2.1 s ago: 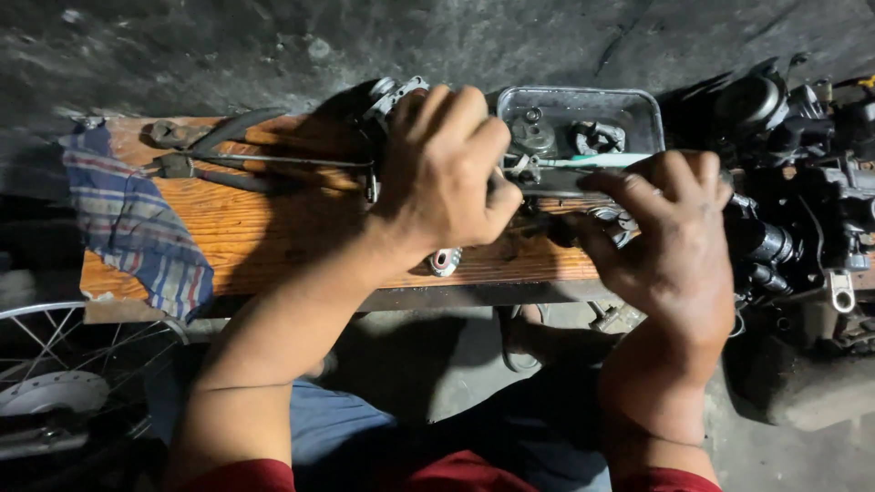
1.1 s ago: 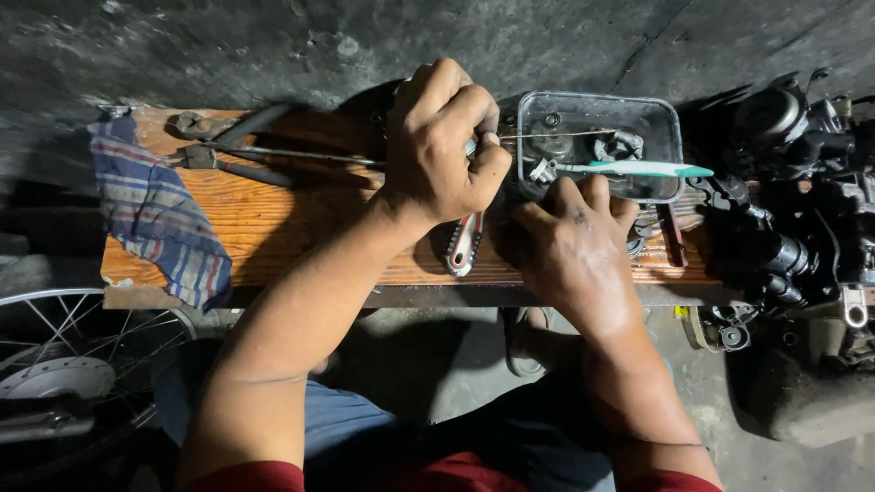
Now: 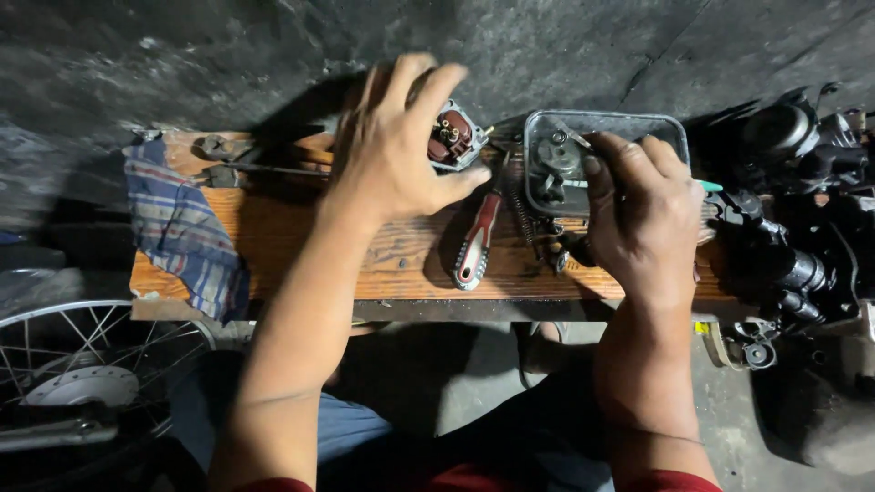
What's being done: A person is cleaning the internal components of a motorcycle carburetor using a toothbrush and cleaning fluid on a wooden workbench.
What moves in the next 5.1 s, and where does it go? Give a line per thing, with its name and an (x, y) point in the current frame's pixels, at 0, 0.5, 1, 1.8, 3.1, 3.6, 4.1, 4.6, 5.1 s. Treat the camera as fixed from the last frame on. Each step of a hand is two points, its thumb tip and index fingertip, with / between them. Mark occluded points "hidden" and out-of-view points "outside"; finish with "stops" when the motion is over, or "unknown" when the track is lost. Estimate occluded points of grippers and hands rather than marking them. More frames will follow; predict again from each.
grey metal carburetor body: (446, 139) (442, 151) (456, 161) (452, 164) (462, 170) stops
reddish-brown carburetor float: (448, 138) (446, 147) (458, 151) (453, 156) (466, 160) stops
thin metal wire: (580, 139) (532, 151) (500, 169) (489, 180) (491, 185) (490, 185) (490, 185) (492, 187) (504, 187)
left hand: (475, 173)/(465, 74) (457, 206)/(447, 107) (447, 198)/(475, 129) (447, 189)/(466, 155) (457, 204)/(491, 139) (437, 200)/(479, 141) (439, 198)/(478, 140) (446, 193)/(460, 149) (440, 184)/(453, 165)
right hand: (594, 161)/(594, 138) (564, 169)/(552, 143) (533, 190)/(518, 168) (521, 195)/(508, 177) (513, 193)/(494, 176) (514, 200)/(507, 185) (510, 195)/(503, 179) (509, 203)/(508, 187) (537, 206)/(530, 186)

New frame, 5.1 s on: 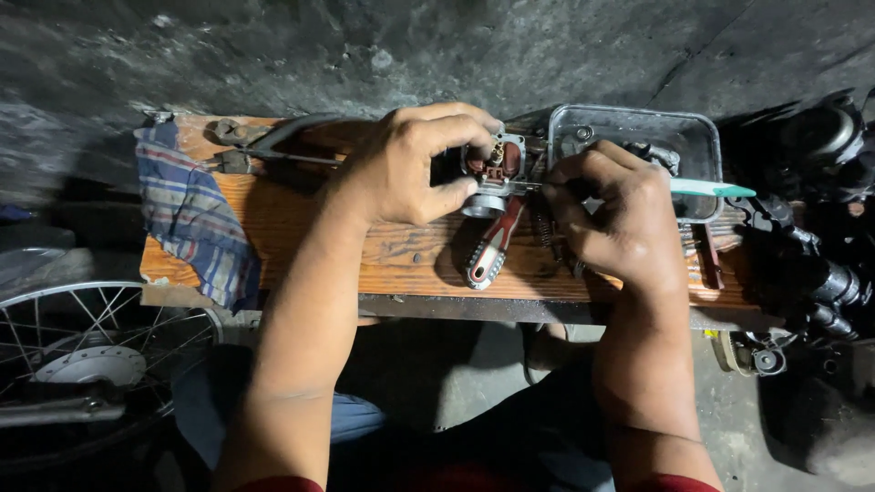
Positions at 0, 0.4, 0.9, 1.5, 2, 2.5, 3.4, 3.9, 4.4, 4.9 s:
reddish-brown carburetor float: (494, 160) (498, 160) (494, 156) (503, 140) (513, 119) (526, 123) (521, 116) (519, 116) (525, 120) (549, 131)
thin metal wire: (532, 184) (551, 180) (540, 179) (545, 169) (579, 144) (592, 131) (585, 134) (584, 134) (584, 134) (665, 95)
left hand: (465, 179)/(480, 160) (466, 168)/(478, 150) (464, 169)/(483, 137) (480, 157)/(487, 121) (492, 146)/(490, 96) (508, 148)/(507, 97) (497, 143)/(499, 88) (495, 141)/(497, 86) (500, 146)/(505, 94) (527, 157)/(541, 112)
right hand: (564, 206)/(558, 184) (592, 205)/(581, 186) (581, 204)/(571, 182) (578, 195)/(580, 177) (608, 173)/(609, 162) (624, 160)/(626, 153) (620, 165)/(619, 155) (617, 162)/(618, 155) (621, 162)/(620, 155) (684, 131)/(684, 131)

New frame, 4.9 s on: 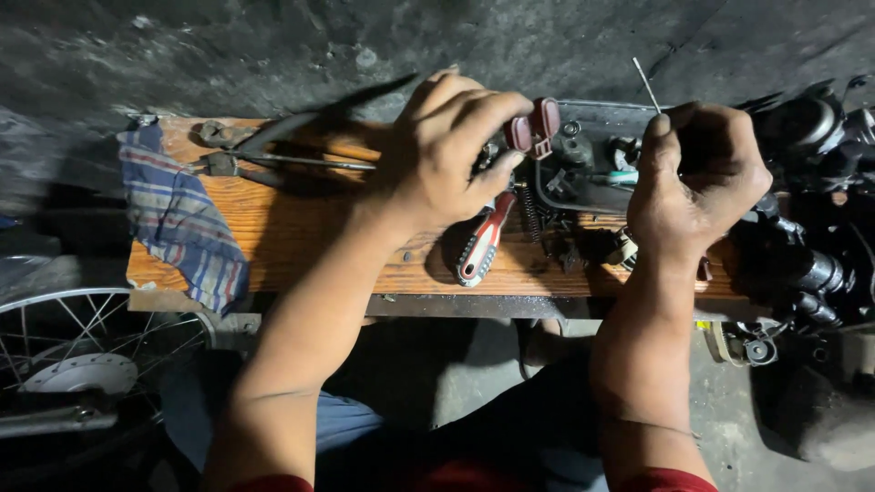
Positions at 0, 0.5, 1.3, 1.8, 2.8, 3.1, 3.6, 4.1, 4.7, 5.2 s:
reddish-brown carburetor float: (533, 127) (559, 148) (596, 179) stops
thin metal wire: (648, 89) (666, 86) (639, 87) (633, 85) (659, 83) (660, 79) (653, 80) (645, 80) (638, 80) (634, 82)
left hand: (513, 153)/(524, 108) (566, 162)/(569, 167) (386, 198)/(388, 184) (397, 205)/(399, 195) (562, 156)/(575, 168) (575, 179)/(571, 185) (469, 164)/(485, 155) (468, 171)/(486, 163) stops
right hand: (668, 124)/(668, 124) (681, 123)/(689, 122) (658, 122)/(663, 118) (651, 123)/(656, 117) (675, 119)/(679, 120) (678, 115)/(682, 119) (671, 116)/(674, 122) (663, 119)/(670, 119) (658, 115)/(662, 120) (652, 118)/(659, 120)

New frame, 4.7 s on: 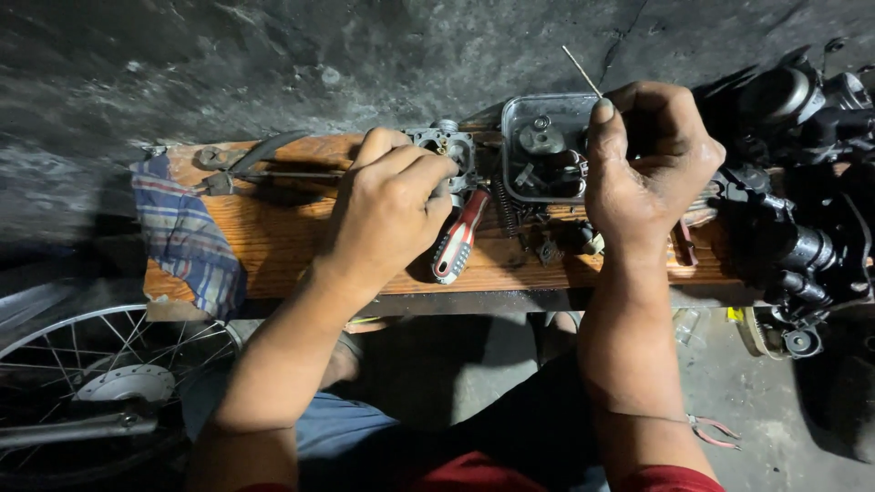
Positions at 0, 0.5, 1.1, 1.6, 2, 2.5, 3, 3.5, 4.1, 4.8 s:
grey metal carburetor body: (444, 163) (444, 163) (444, 163) (444, 163) (444, 163) (444, 163) (444, 163) (435, 171) (404, 143) (422, 151)
thin metal wire: (584, 74) (580, 76) (577, 78) (597, 76) (601, 76) (607, 76) (590, 76) (577, 79) (572, 87) (563, 90)
left hand: (439, 184)/(451, 172) (434, 183)/(451, 170) (440, 184)/(451, 170) (526, 141)/(539, 155) (555, 184)/(554, 192) (527, 166)/(550, 144) (441, 216)/(469, 129) (448, 220)/(459, 120) (409, 169)/(410, 81) (447, 197)/(442, 99)
right hand: (608, 106)/(613, 110) (602, 109)/(610, 110) (599, 106)/(607, 110) (619, 109)/(627, 113) (622, 112)/(633, 110) (629, 107)/(640, 111) (613, 111)/(622, 106) (605, 119)/(606, 108) (597, 126)/(600, 115) (592, 129)/(591, 118)

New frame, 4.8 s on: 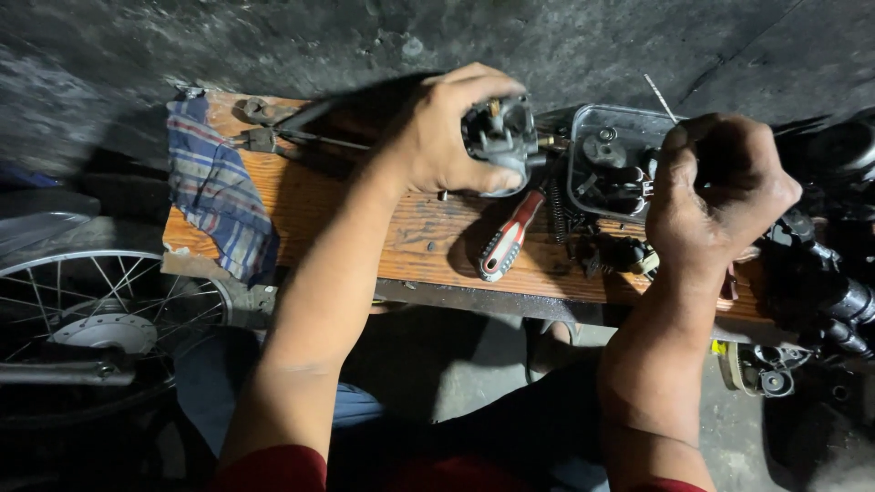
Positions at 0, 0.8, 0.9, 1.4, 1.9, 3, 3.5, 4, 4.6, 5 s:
grey metal carburetor body: (498, 139) (505, 160) (504, 160) (506, 163) (489, 135) (510, 130) (516, 126) (521, 109) (529, 111) (555, 113)
thin metal wire: (663, 101) (629, 115) (628, 116) (625, 118) (625, 116) (617, 122) (617, 125) (624, 122) (630, 122) (631, 129)
left hand: (514, 190)/(524, 90) (509, 201)/(544, 124) (502, 198)/(539, 122) (491, 214)/(537, 123) (462, 157)/(517, 93) (497, 98)/(491, 110) (507, 95)/(513, 108) (484, 73)/(522, 61) (483, 74)/(525, 69) (569, 179)/(524, 47)
right hand: (684, 146)/(687, 134) (662, 152)/(663, 139) (660, 149)/(662, 141) (656, 146)/(660, 142) (655, 146)/(660, 140) (646, 149)/(651, 150) (646, 154)/(650, 149) (651, 152)/(657, 150) (660, 151)/(666, 149) (653, 153)/(658, 148)

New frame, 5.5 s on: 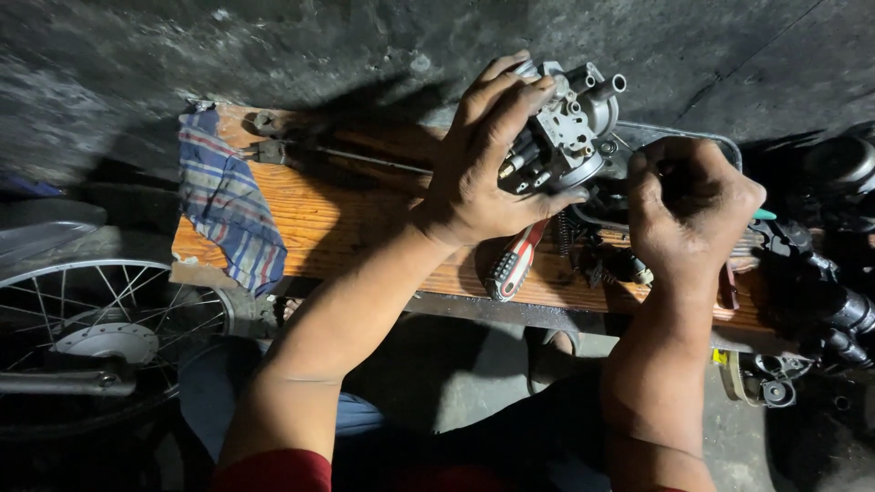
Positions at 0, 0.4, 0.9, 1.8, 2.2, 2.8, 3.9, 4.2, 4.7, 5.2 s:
grey metal carburetor body: (563, 126) (550, 120) (531, 116) (546, 121) (580, 143) (637, 151) (612, 141) (606, 139) (604, 145) (604, 147)
green and white toothbrush: (763, 215) (763, 215) (763, 215) (763, 215) (712, 194) (709, 210) (702, 198) (681, 192) (704, 180) (740, 164)
left hand: (583, 190)/(549, 88) (574, 173)/(546, 77) (559, 161)/(533, 69) (568, 159)/(547, 73) (589, 184)/(600, 96) (649, 190)/(680, 105) (623, 186)/(615, 76) (614, 187)/(609, 75) (614, 190)/(627, 98) (606, 205)/(617, 105)
right hand: (645, 164)/(649, 160) (585, 197)/(582, 175) (570, 210)/(574, 190) (577, 203)/(583, 183) (703, 194)/(721, 171) (695, 231)/(712, 191) (744, 226)/(753, 215) (712, 208)/(732, 197) (730, 210)/(760, 183) (782, 202)/(796, 182)

